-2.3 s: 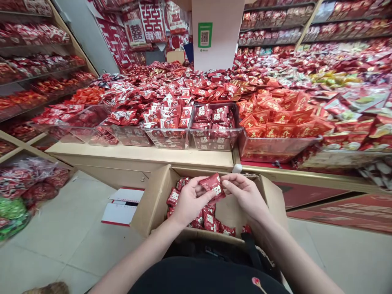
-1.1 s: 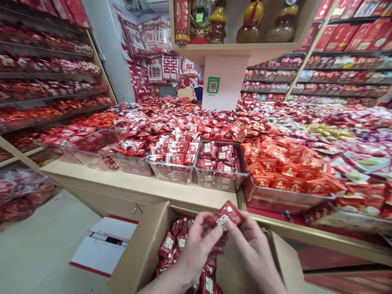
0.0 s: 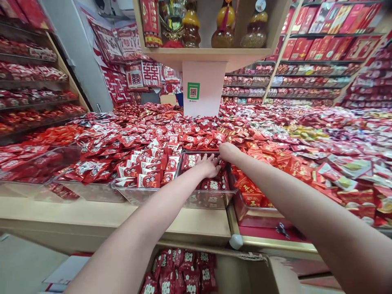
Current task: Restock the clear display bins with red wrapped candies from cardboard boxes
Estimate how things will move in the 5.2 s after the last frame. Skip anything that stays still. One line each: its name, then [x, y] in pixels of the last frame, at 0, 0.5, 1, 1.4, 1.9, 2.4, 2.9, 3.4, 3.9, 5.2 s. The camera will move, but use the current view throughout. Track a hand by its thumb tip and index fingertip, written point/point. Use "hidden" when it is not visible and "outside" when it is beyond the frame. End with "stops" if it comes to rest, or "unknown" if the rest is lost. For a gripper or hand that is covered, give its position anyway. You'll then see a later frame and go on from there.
red wrapped candy: hidden hidden hidden hidden hidden outside outside outside [204, 255] [221, 169]
left hand: [223, 166]/[220, 158] [226, 167]/[218, 158] [222, 163]/[214, 154] [217, 162]/[210, 152] outside [200, 292]/[193, 272] [211, 290]/[207, 274] [199, 289]/[193, 293] [184, 283]/[187, 280] outside
right hand: [220, 155]/[220, 151] [224, 164]/[222, 159] [230, 164]/[230, 164] outside outside/[198, 269] outside [231, 293]/[234, 263] outside/[226, 275] [218, 267]/[217, 268] [227, 169]/[224, 169]

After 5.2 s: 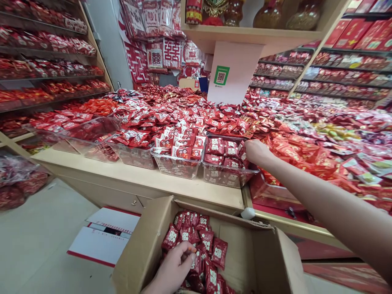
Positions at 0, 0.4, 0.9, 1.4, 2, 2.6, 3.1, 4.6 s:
red wrapped candy: [219, 252] [219, 252] [219, 252] [226, 246] [238, 233] [231, 232] [227, 245] [212, 154]
left hand: [194, 255]/[196, 256] [195, 255]/[196, 256] [198, 262]/[200, 261] [200, 270]/[203, 258] [235, 238]/[229, 222] [235, 233]/[234, 225] [238, 247]/[236, 237] [201, 251]/[203, 251]
right hand: [250, 149]/[246, 150] [250, 154]/[247, 152] [234, 228]/[231, 233] unknown

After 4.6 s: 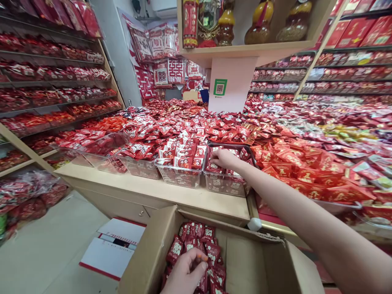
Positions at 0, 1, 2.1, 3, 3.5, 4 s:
red wrapped candy: hidden hidden [234, 257] [231, 264] [236, 249] [241, 160]
red wrapped candy: hidden hidden [212, 243] [210, 230] [219, 242] [205, 241]
left hand: [205, 264]/[207, 264] outside/[197, 283] [226, 243]/[221, 238] [224, 233]/[217, 224] [237, 259]/[226, 232] [214, 239]/[212, 235]
right hand: [212, 162]/[213, 163] outside/[207, 276] [243, 248]/[241, 245] [233, 253]/[229, 242] [238, 245]/[241, 240] [246, 161]/[247, 155]

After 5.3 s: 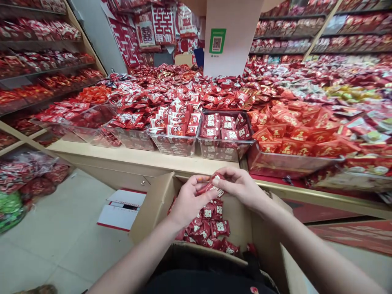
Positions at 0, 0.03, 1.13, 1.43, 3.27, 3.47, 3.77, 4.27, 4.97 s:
red wrapped candy: [212, 187] [214, 187] [243, 120] [232, 126] hidden hidden hidden hidden hidden
red wrapped candy: hidden hidden hidden hidden hidden hidden hidden [219, 204] [229, 199]
left hand: [218, 191]/[210, 180] [218, 190]/[211, 181] [223, 130]/[230, 128] [224, 130]/[231, 126] [236, 117]/[247, 114] [238, 102]/[246, 95] [213, 176]/[219, 178] [219, 208]/[217, 201] [226, 201]/[219, 199]
right hand: [214, 184]/[214, 183] [217, 182]/[218, 183] [250, 128]/[250, 126] [234, 132]/[234, 132] unknown

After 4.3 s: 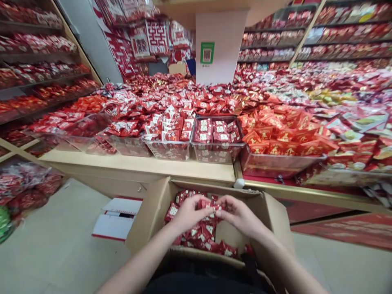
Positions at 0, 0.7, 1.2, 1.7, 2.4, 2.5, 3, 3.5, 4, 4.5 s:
red wrapped candy: [214, 207] [222, 201] [215, 209] [213, 193] [224, 119] [224, 118] [226, 119] [230, 121] [229, 120] [229, 118]
red wrapped candy: hidden [209, 205] [206, 210] [204, 186] [195, 149] [195, 148] [199, 115] [215, 115] [220, 117] [225, 121]
left hand: [213, 211]/[212, 204] [219, 203]/[213, 202] [219, 218]/[217, 207] [212, 192]/[213, 179] [192, 145]/[193, 140] [192, 143]/[194, 139] [203, 116]/[199, 106] [218, 112]/[216, 104] [224, 115]/[226, 113] [224, 120]/[227, 121]
right hand: [217, 212]/[219, 209] [223, 209]/[226, 206] [221, 209]/[221, 207] [212, 198]/[215, 193] [228, 131]/[225, 125] [229, 130]/[225, 123] [230, 128]/[227, 121] [230, 129]/[228, 117] unknown

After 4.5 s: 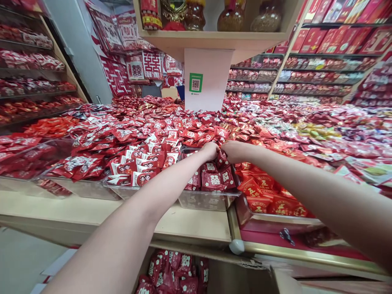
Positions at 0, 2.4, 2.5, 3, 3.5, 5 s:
left hand: [216, 156]/[220, 157] outside outside outside outside outside
right hand: [228, 159]/[225, 157] outside outside outside outside outside

